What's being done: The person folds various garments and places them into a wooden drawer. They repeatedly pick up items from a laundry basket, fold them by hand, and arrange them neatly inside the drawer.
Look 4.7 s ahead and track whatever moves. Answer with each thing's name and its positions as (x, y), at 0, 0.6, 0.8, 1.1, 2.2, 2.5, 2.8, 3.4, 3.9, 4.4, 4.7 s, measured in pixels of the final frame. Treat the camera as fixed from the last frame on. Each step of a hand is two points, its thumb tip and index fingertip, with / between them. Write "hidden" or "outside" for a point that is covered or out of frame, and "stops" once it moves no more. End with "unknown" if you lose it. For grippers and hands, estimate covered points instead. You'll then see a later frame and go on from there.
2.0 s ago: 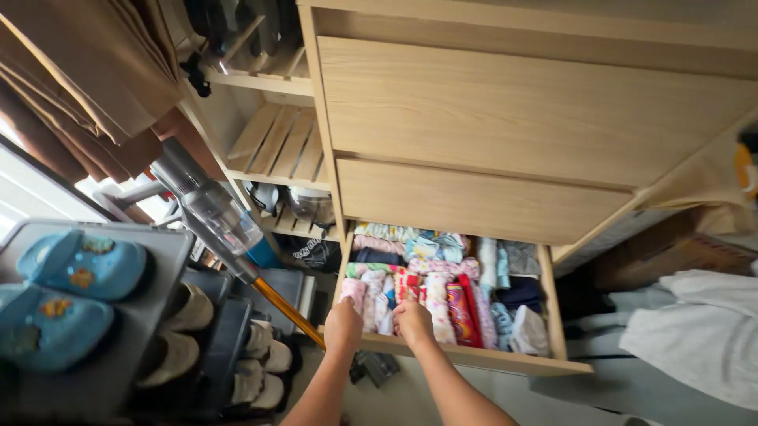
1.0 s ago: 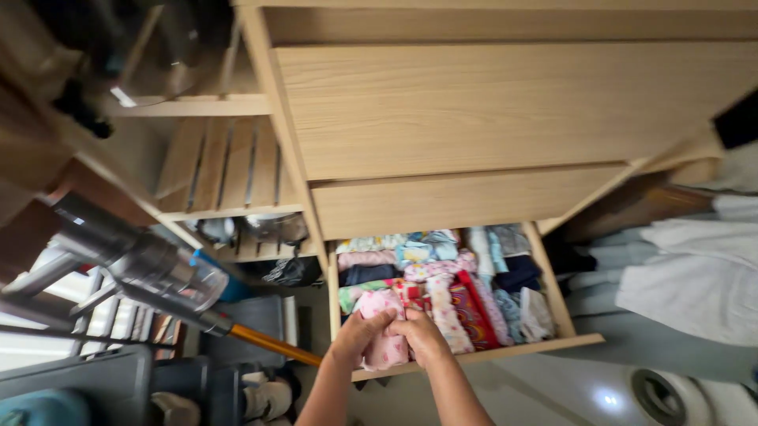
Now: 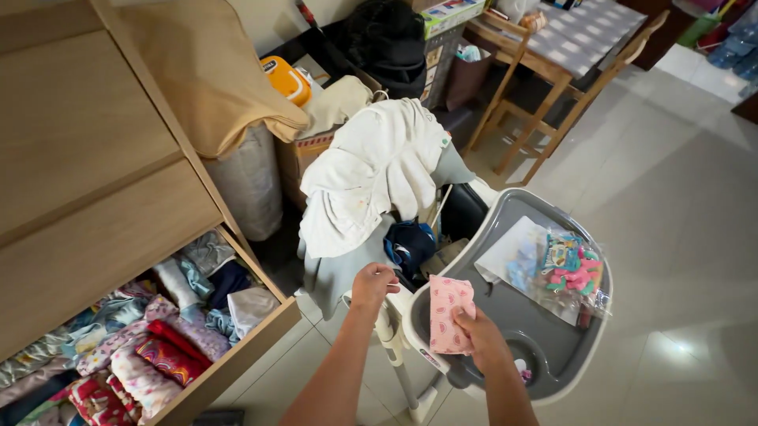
white rolled garment with purple flowers: outside outside outside outside (102, 398) (256, 337) (406, 302) (477, 298) (457, 266) hidden hidden
left hand: (389, 275)/(392, 275) (352, 294)/(359, 297) (291, 314)/(299, 315) outside (115, 369)/(135, 359) (261, 300)/(258, 292) (412, 264)/(408, 263) (449, 318)/(448, 292) (415, 312)/(414, 295) (125, 425)/(127, 422) outside
right hand: (455, 309)/(449, 304) (446, 293)/(466, 274) (326, 297)/(333, 287) (136, 421)/(129, 424) (114, 409)/(140, 394) (271, 312)/(288, 302) (414, 302)/(414, 284) (487, 288)/(496, 279) (460, 276)/(470, 257) (175, 393)/(170, 391) outside/(140, 425)

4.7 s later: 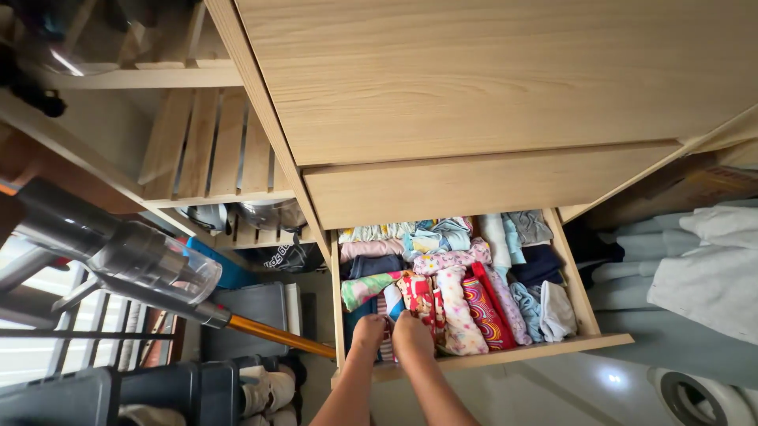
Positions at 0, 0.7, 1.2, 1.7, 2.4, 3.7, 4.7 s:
hot pink, white and blue folded garment: (392, 308) (434, 319) (748, 424) outside outside hidden hidden
red teddy bear print garment: (423, 305) (423, 305) (423, 305) (423, 305) (423, 305) (463, 327) outside
left hand: (384, 317)/(393, 322) (437, 294)/(439, 290) (661, 317)/(661, 329) outside outside (471, 291)/(469, 289) outside
right hand: (399, 319)/(404, 321) (437, 327)/(431, 314) (685, 397)/(668, 369) outside outside (456, 319)/(448, 310) outside

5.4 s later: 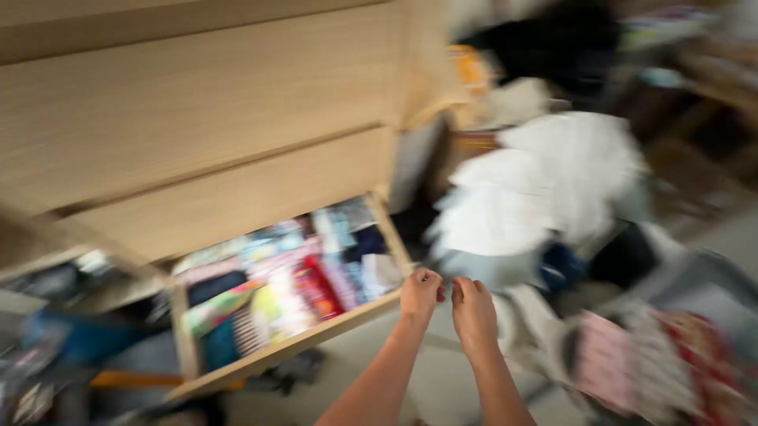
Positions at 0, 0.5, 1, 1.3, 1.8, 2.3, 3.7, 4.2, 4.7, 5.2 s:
red teddy bear print garment: (703, 364) (703, 364) (703, 364) (703, 364) (703, 364) (710, 376) hidden hidden (733, 390) (733, 390)
green colorful rolled garment: (220, 308) (224, 306) (232, 315) (258, 288) (524, 320) outside hidden hidden hidden outside
cream garment with pink spots: (290, 302) (290, 302) (290, 302) (290, 302) (290, 302) hidden (298, 285) (274, 290) (380, 284) (567, 300)
left hand: (435, 278)/(439, 282) (216, 325)/(222, 326) (191, 332)/(196, 333) (271, 288)/(281, 290) (497, 269)/(522, 291) (678, 351)/(694, 383) (259, 325)/(265, 323) (284, 291)/(295, 300) (383, 257)/(398, 258) (570, 286)/(567, 290)
right hand: (456, 285)/(456, 280) (247, 304)/(255, 309) (252, 311)/(257, 312) (280, 299)/(296, 284) (495, 313)/(493, 294) (746, 385)/outside (311, 296)/(318, 292) (293, 291)/(305, 281) (389, 278)/(394, 264) (575, 293)/(567, 284)

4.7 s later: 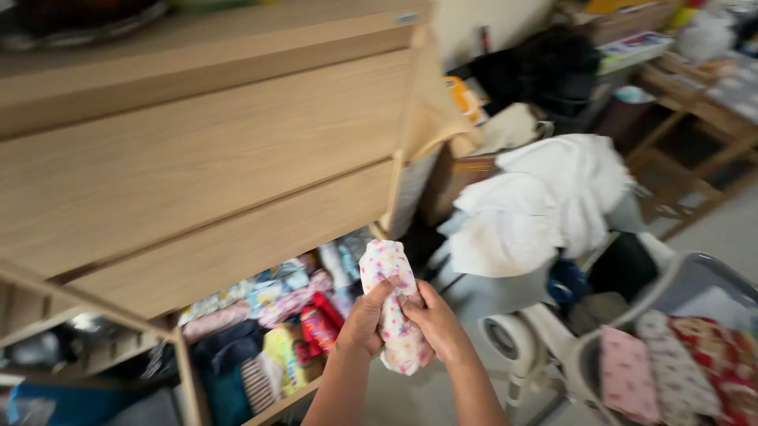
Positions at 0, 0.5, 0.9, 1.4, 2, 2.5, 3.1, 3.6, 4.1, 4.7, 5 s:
cream garment with pink spots: (394, 308) (572, 297) (688, 300) (736, 337) outside stops
red garment with swirl pattern: (317, 330) (317, 330) (317, 330) (317, 330) (317, 330) (323, 325) (338, 319) (487, 285) (676, 329) outside outside
left hand: (392, 280)/(405, 278) (570, 284)/(568, 288) (666, 263)/(665, 270) (638, 275)/(640, 292) (460, 289)/(462, 291) (286, 361)/(290, 361) (305, 321)/(322, 323) (501, 281)/(501, 286) (653, 285)/(656, 284) (609, 295)/(610, 292) (470, 289)/(471, 288)
right hand: (400, 299)/(402, 285) (576, 289)/(567, 281) (697, 307)/(680, 297) (741, 334)/(745, 332) (493, 290)/(491, 287) (335, 336)/(347, 323) (356, 310)/(346, 304) (498, 310)/(505, 304) (675, 350)/(680, 323) (731, 338)/outside (495, 301)/(497, 289)

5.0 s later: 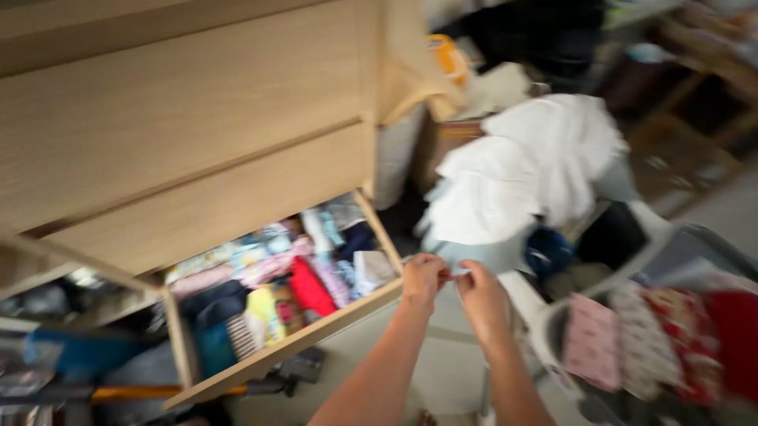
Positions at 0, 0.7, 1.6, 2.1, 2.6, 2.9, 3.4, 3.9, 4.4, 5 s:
plain red rolled garment: (311, 288) (308, 287) (307, 288) (433, 233) (509, 268) (594, 267) (683, 268) (633, 254) (670, 258) (670, 258)
left hand: (440, 262)/(441, 261) (260, 326)/(265, 325) (301, 275)/(312, 271) (400, 249)/(403, 255) (517, 234)/(518, 236) (605, 239)/(599, 229) (641, 242)/(637, 238) (601, 259)/(595, 248) (574, 239)/(569, 236) (287, 313)/(290, 313)
right hand: (459, 275)/(462, 263) (323, 292)/(326, 292) (314, 276)/(327, 259) (432, 243)/(453, 232) (521, 244)/(496, 254) (619, 277)/(585, 262) (714, 300)/(718, 271) (672, 243)/(656, 236) (643, 224)/(640, 205) (346, 277)/(346, 278)

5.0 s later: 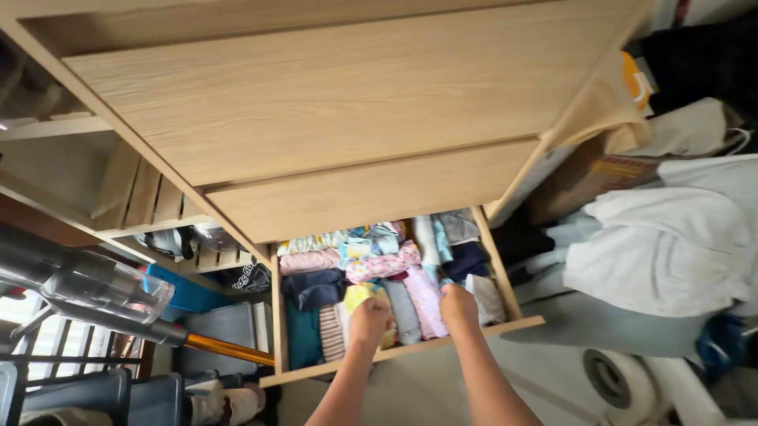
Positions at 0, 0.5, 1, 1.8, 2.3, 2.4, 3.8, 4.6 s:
lilac rolled garment: (425, 302) (418, 293) (440, 291) outside outside outside hidden outside
pink floral rolled garment: (383, 264) (383, 264) (383, 264) (383, 264) (383, 264) (383, 264) (391, 263) (524, 290)
left hand: (385, 312)/(386, 312) (390, 320)/(391, 324) (454, 274)/(460, 277) outside outside outside/(750, 333) (352, 304)/(354, 303) (527, 275)/(536, 275)
right hand: (447, 292)/(445, 292) (428, 297)/(442, 287) (440, 302)/(453, 289) outside outside outside (391, 259)/(392, 258) (525, 304)/(530, 300)

